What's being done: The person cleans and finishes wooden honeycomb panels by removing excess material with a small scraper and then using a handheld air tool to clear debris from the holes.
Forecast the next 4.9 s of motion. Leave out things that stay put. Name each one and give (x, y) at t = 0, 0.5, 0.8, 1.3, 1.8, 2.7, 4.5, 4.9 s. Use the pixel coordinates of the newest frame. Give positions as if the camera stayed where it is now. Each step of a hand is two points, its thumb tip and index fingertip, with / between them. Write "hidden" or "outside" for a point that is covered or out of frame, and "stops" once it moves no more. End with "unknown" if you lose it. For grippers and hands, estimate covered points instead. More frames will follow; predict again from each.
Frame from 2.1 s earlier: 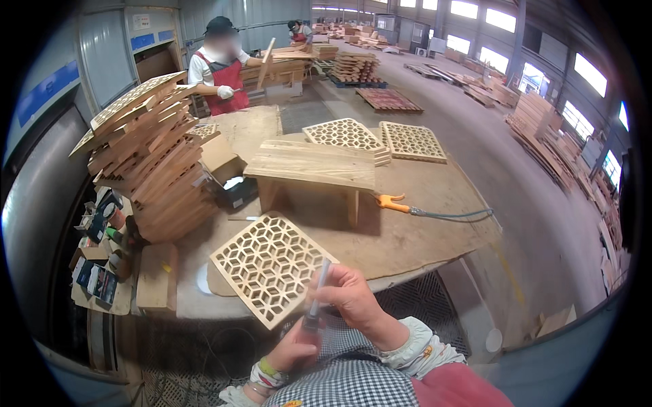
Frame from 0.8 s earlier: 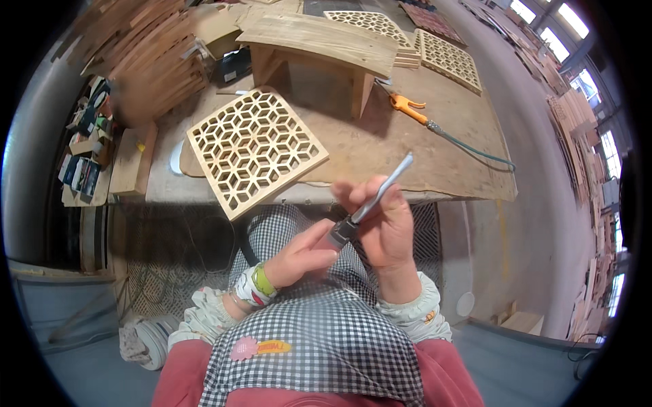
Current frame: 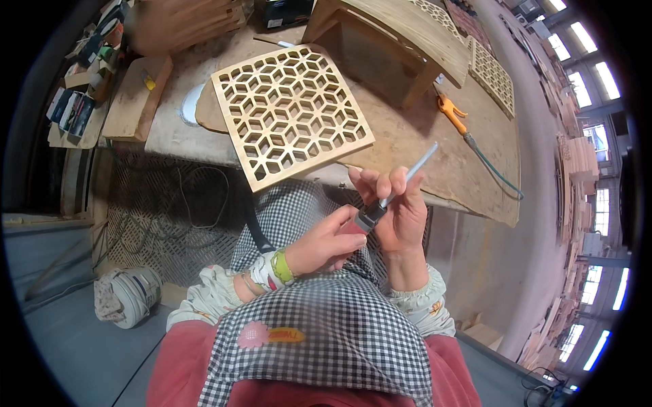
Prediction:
wooden honeycomb panel: (291, 113) (291, 113) (293, 118) (317, 132) (329, 95) (354, 92) (276, 97) (276, 108)
red-handled air file tool: (366, 220) (302, 185) (249, 182) (238, 180) (238, 208) (252, 222) (295, 208) (281, 198)
left hand: (363, 236)/(365, 224) (296, 200)/(309, 192) (248, 195)/(269, 191) (236, 185)/(253, 184) (241, 225)/(251, 214) (256, 240)/(256, 232) (295, 234)/(267, 201) (284, 222)/(251, 189)
right hand: (426, 171)/(397, 189) (342, 86)/(326, 90) (302, 57)/(298, 48) (351, 92)/(355, 74) (425, 95)/(441, 81) (436, 109)/(466, 72) (352, 103)/(407, 116) (342, 93)/(395, 110)

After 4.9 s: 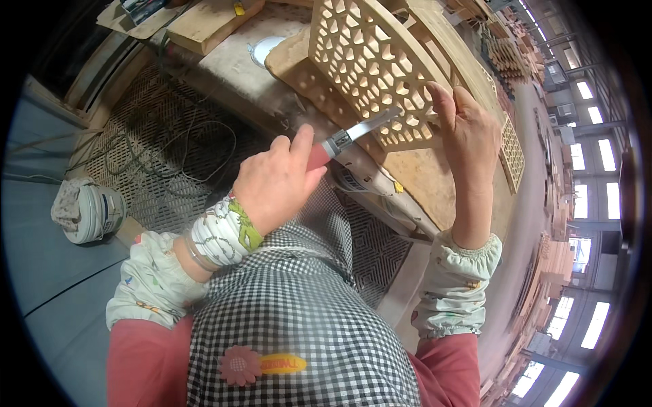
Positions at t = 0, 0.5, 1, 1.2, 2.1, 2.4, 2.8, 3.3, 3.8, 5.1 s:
red-handled air file tool: (328, 150) (353, 141) (355, 141) (360, 133) (334, 159) (344, 151) (348, 141) (346, 147) (342, 142) (340, 145)
left hand: (319, 173)/(305, 130) (342, 163)/(332, 131) (345, 162)/(334, 130) (350, 152)/(340, 121) (326, 182)/(315, 147) (336, 172)/(321, 145) (337, 160)/(323, 134) (334, 166)/(320, 142) (332, 161)/(320, 136) (328, 171)/(313, 144)
right hand: (429, 85)/(452, 119) (427, 82)/(450, 118) (431, 83)/(450, 117) (432, 84)/(449, 115) (459, 139)/(455, 129) (451, 143)/(450, 136) (448, 144)/(448, 137) (447, 141)/(446, 134) (451, 139)/(449, 130) (445, 142)/(448, 132)

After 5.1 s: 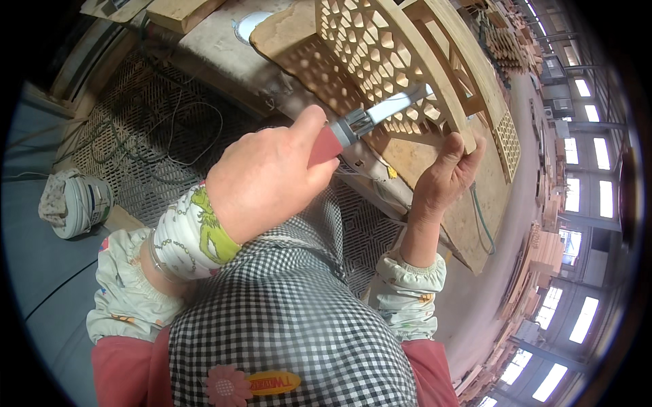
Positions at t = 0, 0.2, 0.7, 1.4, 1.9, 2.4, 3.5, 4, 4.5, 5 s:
wooden honeycomb panel: (387, 58) (387, 58) (387, 56) (395, 63) (391, 71) (395, 70) (397, 74) stops
red-handled air file tool: (339, 134) (344, 136) (353, 122) (329, 140) (356, 138) (344, 160) (369, 160) (375, 159) (374, 156) (370, 163)
left hand: (324, 164)/(308, 132) (328, 161)/(312, 129) (331, 149)/(319, 113) (323, 164)/(312, 138) (356, 156)/(340, 145) (344, 179)/(339, 173) (371, 153)/(373, 176) (375, 150)/(379, 176) (373, 148)/(380, 172) (369, 158)/(375, 180)
right hand: (457, 136)/(459, 124) (455, 134)/(457, 125) (451, 136)/(458, 122) (471, 143)/(471, 130) (473, 156)/(469, 143) (479, 151)/(477, 137) stops

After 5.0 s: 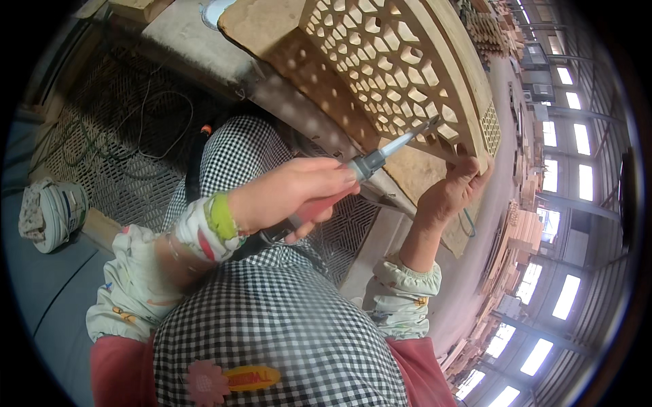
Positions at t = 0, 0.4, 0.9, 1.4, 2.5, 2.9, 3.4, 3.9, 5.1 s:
wooden honeycomb panel: (385, 63) (388, 66) (387, 70) (387, 71) (388, 73) (391, 75) (393, 74) stops
red-handled air file tool: (346, 175) (332, 185) (346, 171) (346, 169) (344, 149) (347, 156) (345, 155) (342, 155) (339, 151)
left hand: (344, 172)/(351, 193) (324, 182)/(339, 198) (343, 168)/(355, 186) (344, 163)/(354, 185) (346, 147)/(343, 167) (347, 150)/(348, 172) unknown

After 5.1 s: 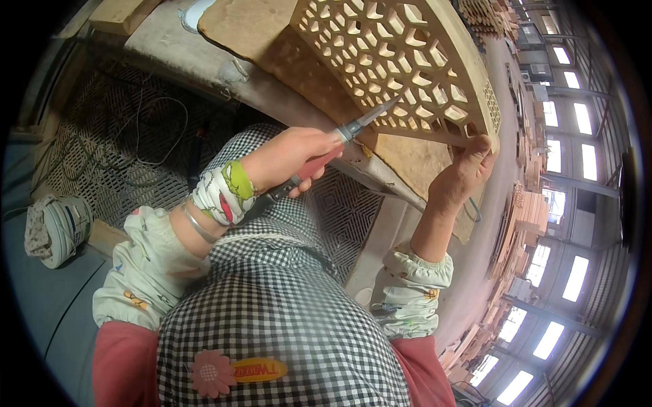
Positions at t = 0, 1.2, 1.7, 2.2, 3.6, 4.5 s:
wooden honeycomb panel: (387, 58) (401, 58) (405, 62) (396, 65) (394, 51) (385, 47)
red-handled air file tool: (331, 143) (329, 123) (328, 135) (334, 137) (329, 148) (313, 135)
left hand: (332, 134)/(336, 158) (332, 134)/(309, 133) (329, 142)/(308, 146) (339, 138)/(322, 158) (333, 147)/(324, 173) (320, 132)/(307, 160)
right hand: (487, 139)/(475, 123) (479, 126)/(466, 122) (479, 127)/(469, 116) (486, 133)/(477, 117) (509, 133)/(492, 113) (505, 123)/(486, 103)

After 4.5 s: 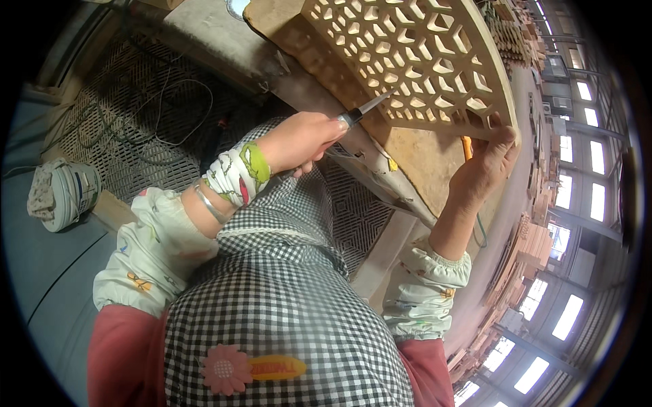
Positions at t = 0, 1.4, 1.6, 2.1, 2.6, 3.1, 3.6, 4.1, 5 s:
wooden honeycomb panel: (410, 55) (414, 55) (414, 55) (415, 55) (416, 53) (423, 54) (420, 54) (417, 52) (410, 51)
left hand: (343, 124)/(327, 148) (341, 126)/(330, 149) (337, 124)/(323, 145) (346, 123)/(334, 144) (346, 124)/(334, 145) (350, 129)/(328, 120) (347, 119)/(323, 119) (351, 118)/(330, 139) (348, 121)/(335, 145)
right hand: (512, 133)/(496, 116) (511, 127)/(499, 113) (512, 124)/(499, 111) (511, 123)/(499, 111) (511, 124)/(499, 112) (508, 117)/(495, 105) (502, 119)/(494, 110) (509, 128)/(500, 114) (511, 130)/(501, 115)

